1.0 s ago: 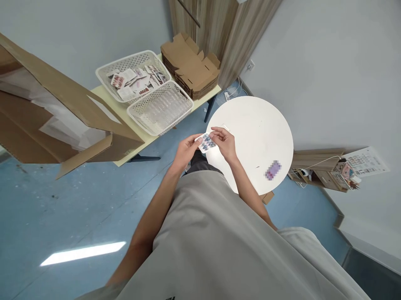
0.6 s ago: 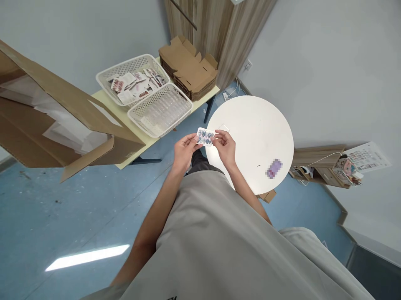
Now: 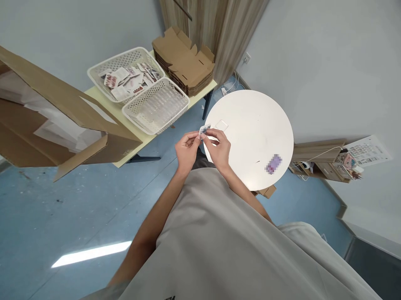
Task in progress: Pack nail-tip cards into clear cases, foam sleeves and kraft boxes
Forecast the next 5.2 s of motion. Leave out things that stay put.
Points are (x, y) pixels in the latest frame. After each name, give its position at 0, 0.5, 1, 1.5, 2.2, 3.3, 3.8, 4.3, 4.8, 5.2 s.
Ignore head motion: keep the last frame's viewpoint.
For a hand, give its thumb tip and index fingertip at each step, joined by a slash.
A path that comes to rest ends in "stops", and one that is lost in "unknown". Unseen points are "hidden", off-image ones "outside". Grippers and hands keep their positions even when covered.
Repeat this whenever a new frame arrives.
nail-tip card: (204, 132) (209, 137) (207, 136) (210, 135) (211, 139) (214, 138) stops
left hand: (201, 135)/(201, 135) (204, 135)/(201, 132) (205, 137)/(203, 137) (210, 140)/(203, 132) (211, 139)/(208, 140) (207, 132)/(209, 129) (207, 134)/(210, 131) (212, 129)/(214, 124) (215, 127)/(214, 126) (211, 135)/(211, 129)
right hand: (202, 134)/(204, 132) (213, 133)/(214, 136) (213, 133)/(216, 132) (212, 133)/(213, 137) (215, 137)/(215, 137) (217, 137)/(218, 139) (217, 137)/(216, 140) (222, 131)/(222, 132) (226, 131)/(222, 134) (222, 139)/(221, 140)

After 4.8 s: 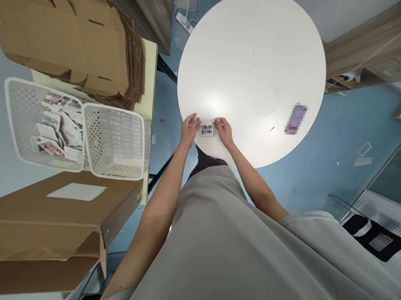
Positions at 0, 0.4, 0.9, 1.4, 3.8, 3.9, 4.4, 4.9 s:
nail-tip card: (207, 129) (207, 131) (208, 131) (207, 131) (200, 107) stops
clear plastic case: (207, 127) (208, 131) (208, 131) (206, 130) (200, 106) stops
white foam sleeve: hidden hidden hidden hidden hidden (41, 248) outside (157, 238)
left hand: (198, 117)/(197, 112) (200, 128)/(196, 119) (202, 136)/(202, 136) (204, 136)/(203, 136) unknown
right hand: (215, 117)/(213, 120) (215, 128)/(216, 127) (215, 135)/(215, 138) (213, 134)/(214, 138) (100, 256)/(108, 240) (103, 258)/(111, 240) outside (157, 260)/(147, 205)

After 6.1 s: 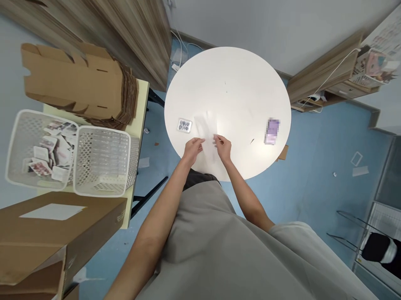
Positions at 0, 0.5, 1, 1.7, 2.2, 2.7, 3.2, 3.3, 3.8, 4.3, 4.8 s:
nail-tip card: (184, 126) (184, 126) (184, 126) (189, 132) (209, 148) (209, 148) hidden hidden hidden hidden hidden
clear plastic case: (184, 126) (184, 126) (184, 126) (190, 132) (210, 148) (209, 148) hidden hidden hidden hidden hidden
left hand: (206, 139)/(201, 142) (198, 136)/(191, 133) (197, 133)/(195, 138) (188, 141)/(190, 127) (203, 153)/(211, 141) (204, 153)/(211, 141) (203, 148)/(202, 149) (202, 147)/(202, 149) (200, 145)/(200, 148) (210, 156)/(214, 145) (206, 154)/(212, 143)
right hand: (216, 135)/(213, 137) (229, 135)/(226, 140) (228, 138)/(228, 146) (227, 148)/(230, 149) (228, 153)/(228, 157) (215, 153)/(215, 155) (202, 151)/(201, 153) (200, 152)/(201, 154) (210, 147)/(212, 151) (210, 147)/(213, 154) (213, 152)/(212, 142)

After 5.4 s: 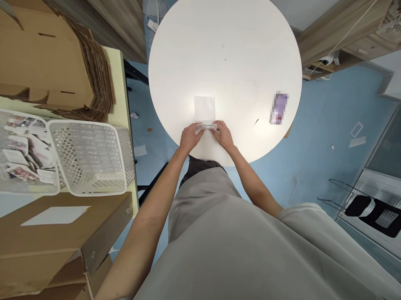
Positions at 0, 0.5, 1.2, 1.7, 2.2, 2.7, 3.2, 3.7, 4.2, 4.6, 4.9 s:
white foam sleeve: (205, 113) (204, 111) (205, 111) (205, 113) (205, 113) (199, 108) (177, 86) (173, 87) stops
kraft mailer box: (44, 60) (44, 60) (44, 60) (44, 60) (44, 60) (44, 60) (44, 60) (44, 60) (35, 62) (32, 62) (30, 62)
left hand: (203, 130)/(204, 125) (202, 120)/(200, 123) (202, 128)/(208, 113) (202, 116)/(200, 119) (200, 121)/(196, 119) (195, 116)/(192, 107) (171, 96)/(169, 85) (153, 88)/(136, 70) (98, 85)/(90, 89) unknown
right hand: (211, 128)/(210, 125) (211, 118)/(214, 117) (205, 127)/(206, 116) (209, 113)/(210, 111) (209, 108)/(207, 104) (204, 112)/(207, 111) (182, 93)/(184, 91) (179, 92)/(179, 88) (118, 90)/(116, 86) (105, 100)/(90, 91) (110, 100)/(99, 97)

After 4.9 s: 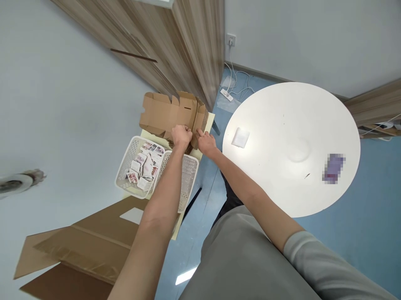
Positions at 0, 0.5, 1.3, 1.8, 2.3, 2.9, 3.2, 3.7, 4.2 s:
kraft mailer box: (170, 116) (210, 116) (272, 167) (267, 162) (266, 161) (267, 164) stops
left hand: (189, 130)/(190, 133) (205, 146)/(210, 136) (253, 186)/(259, 180) (247, 183)/(253, 177) (245, 184)/(251, 179) unknown
right hand: (200, 140)/(194, 137) (211, 157)/(207, 142) (285, 179)/(285, 171) (276, 167)/(279, 159) (275, 160)/(279, 153) (264, 187)/(275, 162) (265, 183)/(273, 161) (264, 184)/(271, 162) (262, 185)/(270, 162)

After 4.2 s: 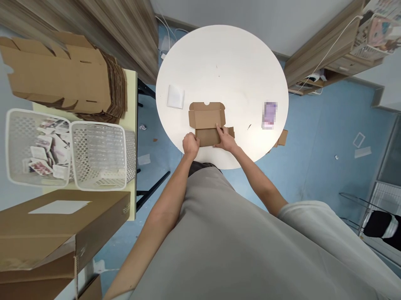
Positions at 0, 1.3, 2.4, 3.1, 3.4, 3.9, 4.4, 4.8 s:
white foam sleeve: (175, 97) (175, 97) (175, 96) (179, 128) (206, 142) (209, 139) stops
left hand: (195, 139)/(197, 138) (197, 140)/(198, 137) (179, 102)/(166, 95) (175, 130)/(171, 124) (200, 141)/(199, 134) (205, 137)/(206, 139) (203, 136)/(203, 134) (192, 121)/(187, 109)
right hand: (212, 147)/(215, 123) (222, 138)/(223, 139) (227, 139)/(228, 144) (199, 131)/(205, 123) (206, 139)/(209, 135) (213, 137)/(213, 140) unknown

